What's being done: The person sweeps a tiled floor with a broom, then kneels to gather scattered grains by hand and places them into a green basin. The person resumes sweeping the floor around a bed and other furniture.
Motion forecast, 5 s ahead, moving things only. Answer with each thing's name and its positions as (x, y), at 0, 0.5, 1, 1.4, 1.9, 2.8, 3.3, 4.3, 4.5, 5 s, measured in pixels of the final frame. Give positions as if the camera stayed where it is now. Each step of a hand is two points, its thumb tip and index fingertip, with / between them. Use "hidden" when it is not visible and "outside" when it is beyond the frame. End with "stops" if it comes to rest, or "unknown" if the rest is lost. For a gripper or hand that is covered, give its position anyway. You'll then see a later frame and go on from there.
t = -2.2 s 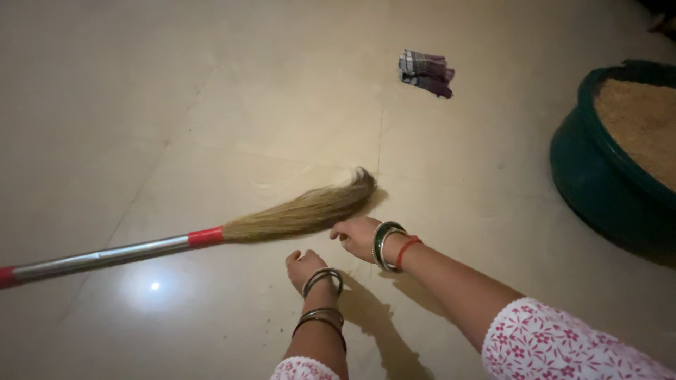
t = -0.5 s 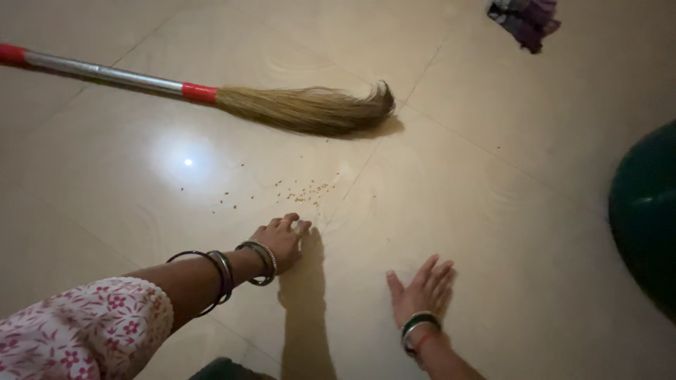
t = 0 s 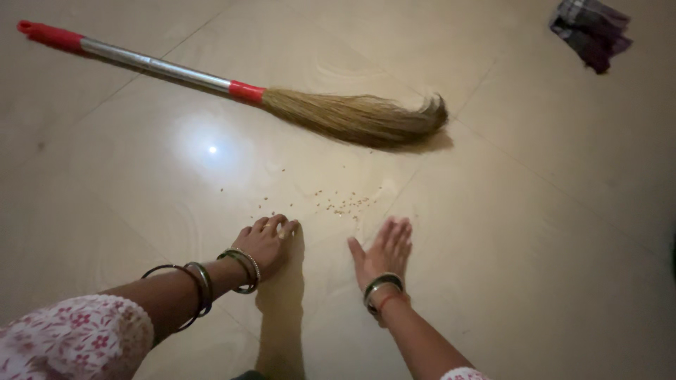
small handful of grains: (343, 204) (343, 204) (332, 192) (341, 209) (326, 195) (327, 188) (297, 193) (291, 193) (292, 194) (279, 188)
left hand: (282, 251)/(295, 223) (308, 224)/(288, 184) (323, 220)/(304, 187) (289, 216)/(266, 181) (302, 193)/(277, 161) (284, 231)/(254, 194) (274, 219)/(262, 190) (269, 211)/(274, 214) (258, 211)/(258, 204) (278, 196)/(280, 181)
right hand: (351, 238)/(395, 218) (370, 217)/(411, 194) (323, 220)/(350, 185) (349, 184)/(370, 146) (325, 199)/(337, 160) (323, 215)/(348, 176) (315, 184)/(332, 145) (286, 229)/(301, 188) (307, 217)/(305, 179) (299, 200)/(292, 197)

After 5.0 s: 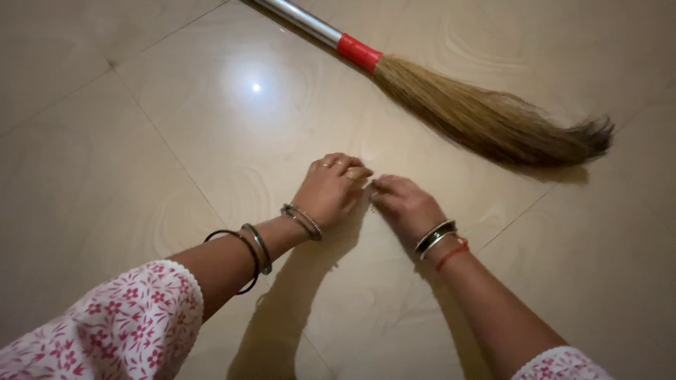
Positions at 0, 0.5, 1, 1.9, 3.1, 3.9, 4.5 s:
small handful of grains: (372, 185) (385, 172) (396, 168) (396, 168) (389, 179) stops
left hand: (363, 190)/(370, 174) (345, 190)/(367, 172) (350, 207)/(361, 193) (362, 233)/(377, 196) (361, 201)/(375, 173) (346, 156)/(361, 169) (346, 159)/(362, 171)
right hand: (378, 201)/(373, 194) (386, 206)/(376, 192) (396, 229)/(398, 225) (414, 218)/(407, 203) (400, 208)/(414, 173) (390, 190)/(382, 180) (370, 188)/(369, 184)

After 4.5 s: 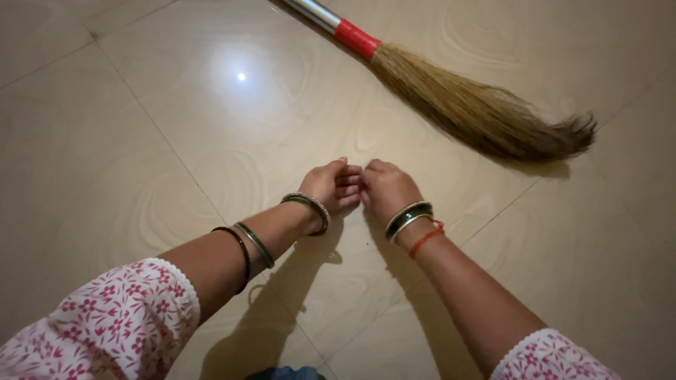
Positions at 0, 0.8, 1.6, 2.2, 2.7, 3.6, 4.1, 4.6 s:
small handful of grains: (381, 177) (383, 182) (390, 186) (389, 180) (342, 179) stops
left hand: (343, 158)/(358, 171) (344, 160)/(346, 165) (345, 153)/(352, 163) (339, 155)/(352, 171) (348, 143)/(356, 161) (344, 159)/(355, 182) stops
right hand: (365, 189)/(364, 184) (367, 209)/(396, 170) (393, 220)/(391, 196) (398, 196)/(394, 186) (388, 189)/(380, 179) (353, 199)/(344, 183) (384, 216)/(413, 176) (388, 189)/(389, 159)

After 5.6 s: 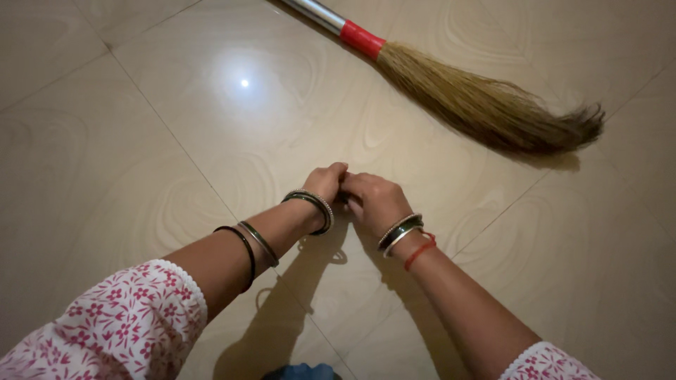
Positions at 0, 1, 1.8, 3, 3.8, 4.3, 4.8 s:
small handful of grains: hidden (345, 192) (344, 193) (351, 193) (347, 198) (347, 198) (358, 202)
left hand: (341, 166)/(353, 181) (344, 170)/(361, 185) (345, 169)/(359, 188) (356, 171)/(366, 191) (354, 176)/(366, 196) (351, 175)/(360, 197) (358, 174)/(364, 189)
right hand: (354, 194)/(345, 185) (393, 191)/(392, 188) (386, 193)/(385, 190) (391, 201)/(388, 189) (389, 197)/(386, 192) (409, 205)/(411, 199) (372, 201)/(371, 192)

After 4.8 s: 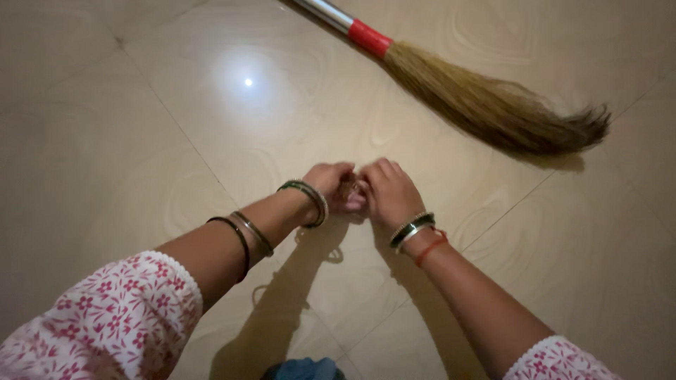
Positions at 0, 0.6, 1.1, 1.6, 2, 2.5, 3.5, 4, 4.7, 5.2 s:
grass broom with red and silver handle: (370, 39) (370, 39) (370, 39) (370, 39) (370, 39) (370, 39) (370, 39) (370, 39) (370, 39) outside
small handful of grains: (350, 191) (378, 142) hidden hidden hidden hidden hidden hidden hidden hidden
left hand: (348, 164)/(355, 178) (374, 110)/(396, 122) outside outside outside outside outside/(658, 135) (592, 72)/(563, 55) (445, 79)/(449, 35) (457, 64)/(478, 34)
right hand: (362, 188)/(362, 179) (431, 130)/(395, 133) outside/(670, 139) outside outside outside outside (639, 132)/(642, 115) (582, 139)/(583, 124) (568, 148)/(561, 132)

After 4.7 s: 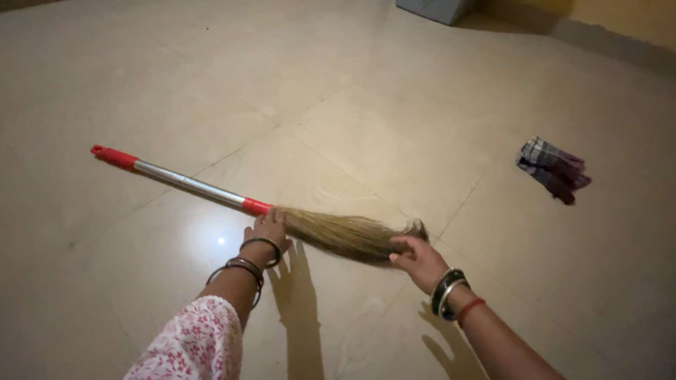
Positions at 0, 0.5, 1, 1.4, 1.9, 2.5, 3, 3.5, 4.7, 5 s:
grass broom with red and silver handle: (257, 208) (272, 194) (261, 229) (289, 283) (293, 283) (309, 159) (256, 242) (307, 185) (145, 184) (126, 205)
left hand: (289, 243)/(281, 212) (295, 228)/(303, 202) (311, 243)/(312, 237) (327, 255)/(328, 217) (278, 327)/(268, 303) (346, 206)/(338, 209) (344, 257)/(308, 257) (333, 258)/(313, 254) (223, 286)/(206, 292) (194, 289)/(179, 303)
right hand: (392, 256)/(393, 241) (382, 268)/(379, 254) (377, 274)/(376, 262) (379, 282)/(375, 269) (369, 284)/(366, 270) (349, 293)/(359, 268) (388, 283)/(382, 263) (384, 263)/(395, 259) (231, 285)/(223, 298) (209, 293)/(198, 309)

